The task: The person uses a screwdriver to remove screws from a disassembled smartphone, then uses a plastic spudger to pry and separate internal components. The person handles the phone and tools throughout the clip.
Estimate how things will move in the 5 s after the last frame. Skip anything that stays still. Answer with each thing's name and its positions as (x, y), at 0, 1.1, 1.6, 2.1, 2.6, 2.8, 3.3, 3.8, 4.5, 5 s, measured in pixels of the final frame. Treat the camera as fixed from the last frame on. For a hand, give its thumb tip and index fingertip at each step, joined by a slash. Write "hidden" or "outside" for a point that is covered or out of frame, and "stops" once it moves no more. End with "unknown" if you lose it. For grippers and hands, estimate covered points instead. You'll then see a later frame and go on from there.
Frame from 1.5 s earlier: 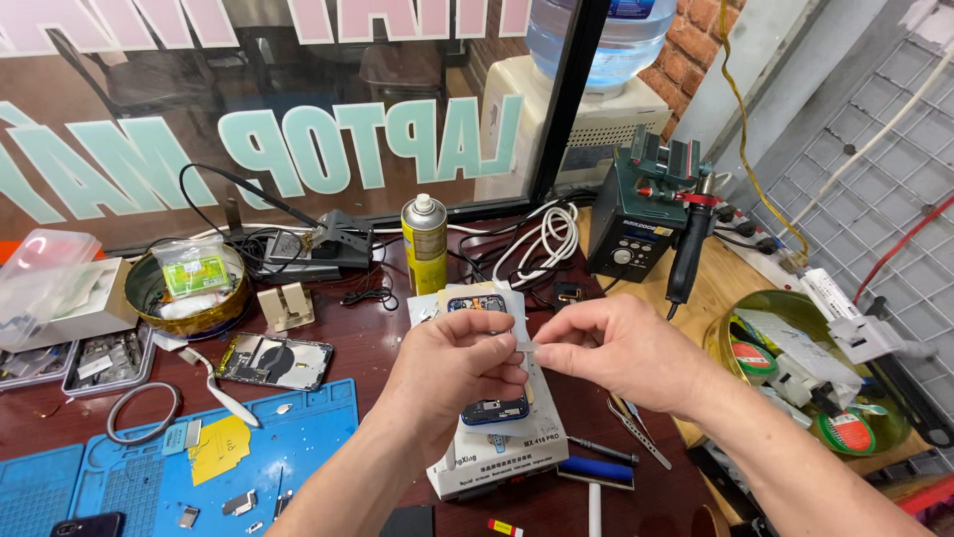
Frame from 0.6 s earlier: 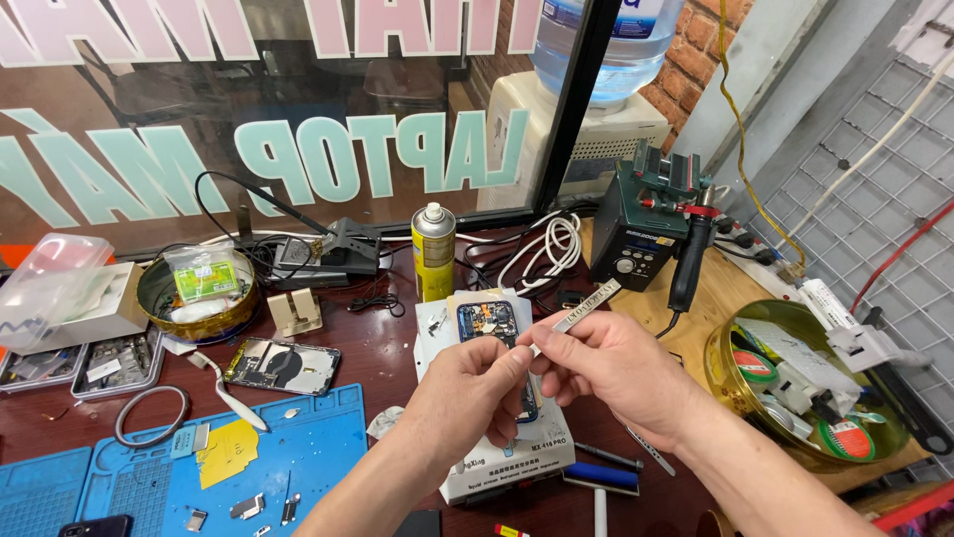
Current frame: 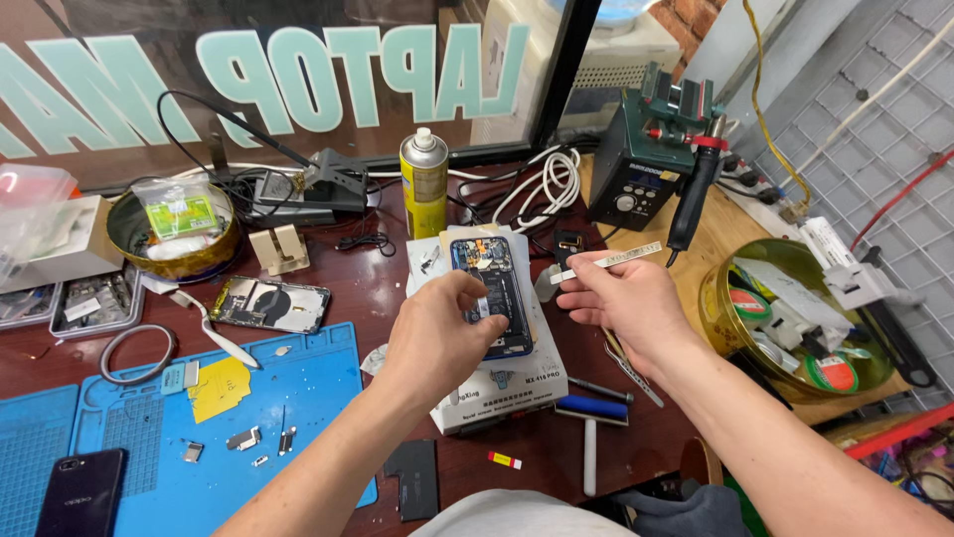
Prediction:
flat pry tool (spudger): (604, 263) (570, 287) (540, 293) (565, 288) (572, 290) (571, 297) (576, 294) (577, 270) (533, 264) (550, 293)
left hand: (504, 325)/(477, 296) (515, 360)/(463, 301) (515, 362)/(461, 299) (517, 364)/(460, 300) (515, 363)/(460, 298) (516, 363)/(458, 292) (516, 362)/(457, 284) (517, 354)/(462, 282) (503, 320)/(474, 302) (517, 334)/(506, 327)
right hand: (579, 261)/(568, 263) (540, 296)/(533, 297) (528, 304)/(524, 304) (533, 297)/(527, 303) (540, 298)/(532, 303) (545, 298)/(534, 303) (552, 295)/(539, 298) (544, 278)/(540, 277) (524, 271)/(516, 278) (537, 304)/(517, 302)

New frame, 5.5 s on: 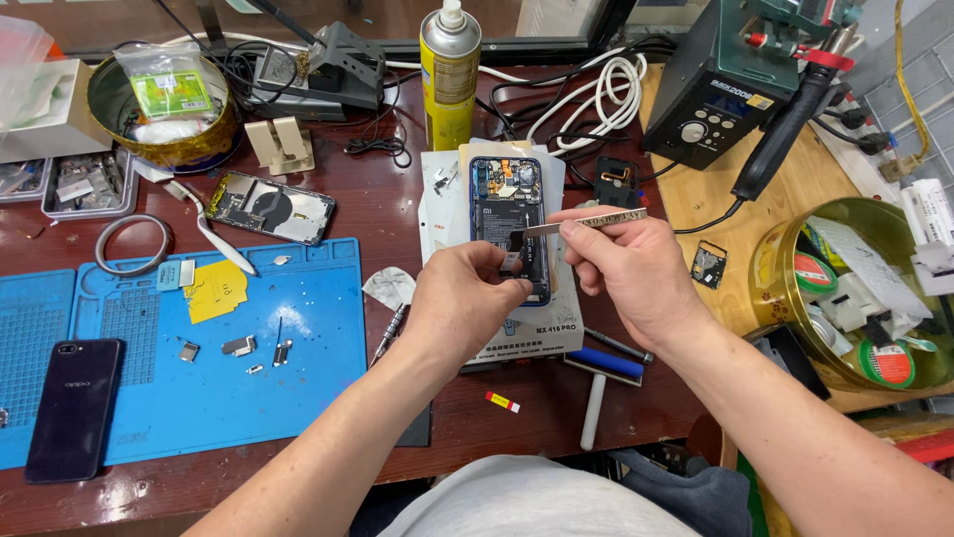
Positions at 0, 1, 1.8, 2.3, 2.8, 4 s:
flat pry tool (spudger): (584, 222) (607, 201) (599, 208) (598, 210) (551, 187) (586, 216)
left hand: (527, 288)/(516, 276) (524, 285)/(503, 258) (505, 287)/(466, 204) (499, 291)/(463, 208) (496, 293)/(464, 233) (492, 298)/(459, 236)
right hand: (570, 229)/(552, 227) (595, 194)/(585, 192) (577, 203)/(571, 203) (575, 203)/(567, 203) (539, 195)/(540, 199) (571, 209)/(556, 214)

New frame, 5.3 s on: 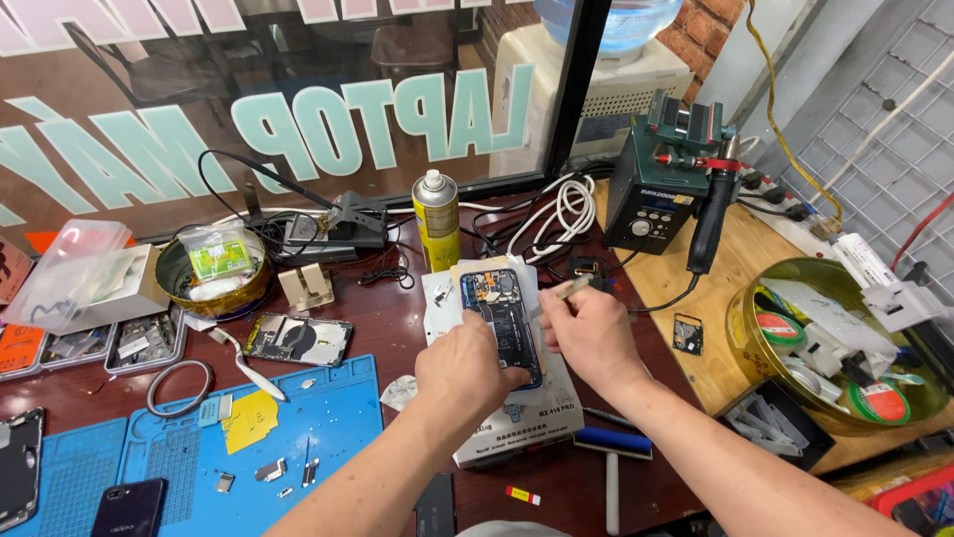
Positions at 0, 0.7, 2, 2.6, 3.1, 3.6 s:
flat pry tool (spudger): (560, 295) (576, 307) (564, 326) (578, 321) (580, 321) (583, 328)
right hand: (547, 292)/(544, 307) (567, 302)/(553, 305) (573, 315)/(557, 319) (570, 313)/(554, 318) (570, 315)/(556, 321) (564, 323)/(554, 332)

